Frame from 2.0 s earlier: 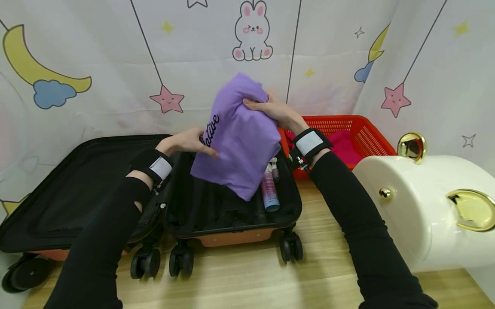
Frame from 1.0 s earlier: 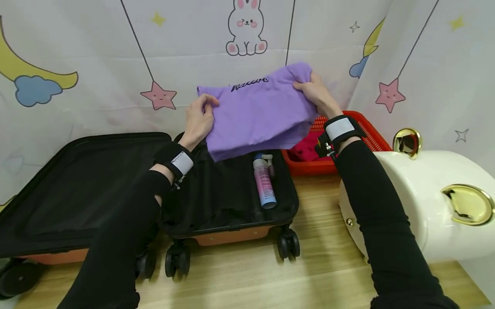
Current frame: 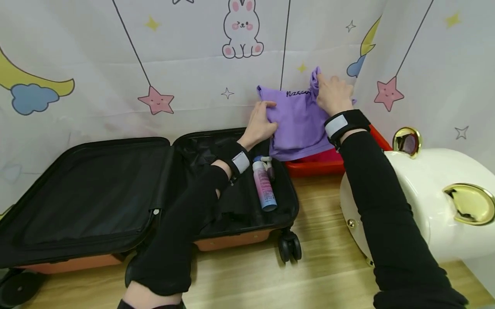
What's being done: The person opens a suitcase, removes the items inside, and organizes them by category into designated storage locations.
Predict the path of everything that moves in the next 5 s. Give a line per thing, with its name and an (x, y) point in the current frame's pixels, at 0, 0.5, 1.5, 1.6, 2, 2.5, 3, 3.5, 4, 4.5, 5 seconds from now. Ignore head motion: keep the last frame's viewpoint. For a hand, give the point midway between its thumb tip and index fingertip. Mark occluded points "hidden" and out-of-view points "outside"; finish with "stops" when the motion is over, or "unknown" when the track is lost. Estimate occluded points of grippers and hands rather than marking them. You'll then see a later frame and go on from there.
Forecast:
purple folded T-shirt: (298, 123) (311, 126) (312, 131) (311, 136) (306, 138) (317, 132) (319, 131) (313, 139) stops
left hand: (270, 115) (288, 120) (294, 135) (293, 140) (291, 154) (292, 155) (292, 155) (274, 136) (255, 143) (248, 152) unknown
right hand: (315, 84) (325, 95) (333, 107) (333, 108) (315, 133) (298, 142) (298, 145) (298, 147) (297, 146) (294, 121) unknown

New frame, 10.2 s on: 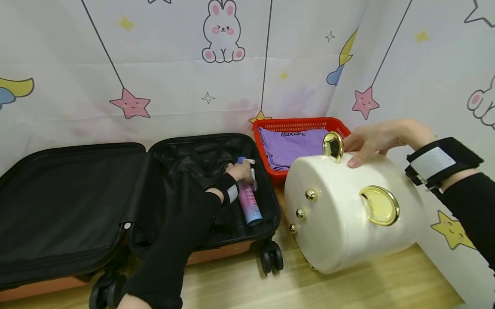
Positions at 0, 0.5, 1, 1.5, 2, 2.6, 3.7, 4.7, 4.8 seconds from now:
small white and beige cosmetic item: (250, 162) (245, 163) (283, 172) (301, 192) (264, 197) (267, 143) (306, 186) (301, 198) (301, 198)
cream arched drawer with gold knob: (312, 195) (312, 195) (312, 195) (314, 196) (301, 205) (300, 207) (300, 207) (302, 210) (305, 208)
left hand: (245, 175) (242, 161) (285, 175) (304, 199) (272, 204) (268, 141) (299, 190) (281, 178) (283, 176)

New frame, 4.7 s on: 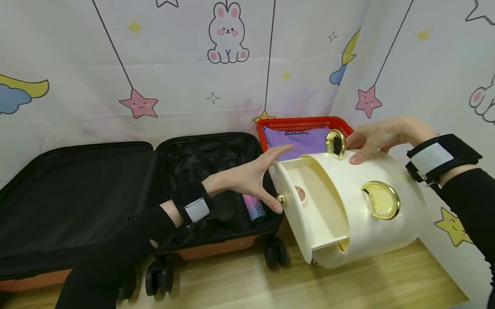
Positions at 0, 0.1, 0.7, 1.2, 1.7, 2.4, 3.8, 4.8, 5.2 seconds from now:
pink and blue spray can: (254, 206) (254, 206) (254, 206) (254, 206) (254, 206) (254, 206) (253, 197) (253, 184) (258, 168)
cream arched drawer with gold knob: (303, 203) (307, 202) (316, 192) (327, 186) stops
left hand: (284, 174) (286, 173) (307, 174) (287, 176) (299, 189) (304, 189) (243, 189) (237, 182) (241, 165)
right hand: (336, 159) (336, 160) (338, 160) (337, 157) (337, 157) (348, 157) stops

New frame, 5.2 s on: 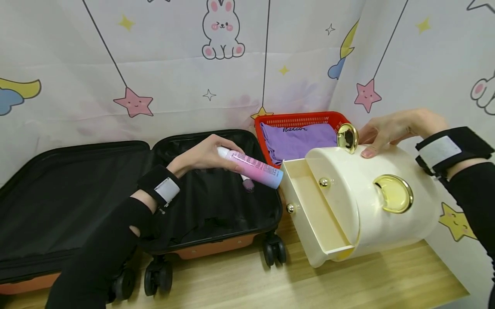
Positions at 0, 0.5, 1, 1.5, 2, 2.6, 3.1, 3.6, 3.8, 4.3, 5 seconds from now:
pink and blue spray can: (251, 167) (285, 156) (294, 165) (308, 181) (312, 191) (318, 207) (318, 207) (318, 207) (318, 207) hidden hidden
cream rectangular drawer with gold knob: (307, 210) (307, 210) (307, 210) (307, 210) (307, 210) (307, 210) (306, 211) (309, 211) (314, 209) (316, 203) (316, 205)
left hand: (238, 163) (267, 149) (278, 148) (294, 161) (298, 162) (295, 171) (287, 178) (292, 176) (298, 176) (306, 175) (304, 177)

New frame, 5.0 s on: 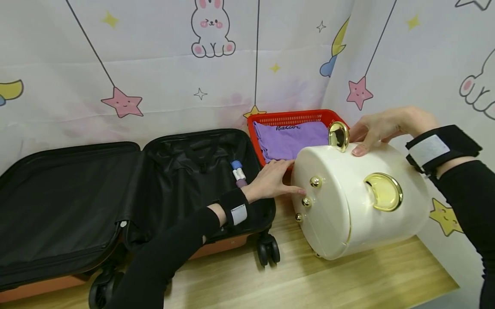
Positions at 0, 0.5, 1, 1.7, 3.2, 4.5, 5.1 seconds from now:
cream shallow curved drawer with gold knob: (299, 217) (299, 217) (299, 217) (299, 218) (306, 228) (301, 235) (301, 237)
left hand: (296, 176) (292, 186) (288, 218) (291, 237) (296, 227) (279, 242) (252, 184)
right hand: (339, 151) (341, 150) (341, 148) (331, 140) (334, 145) stops

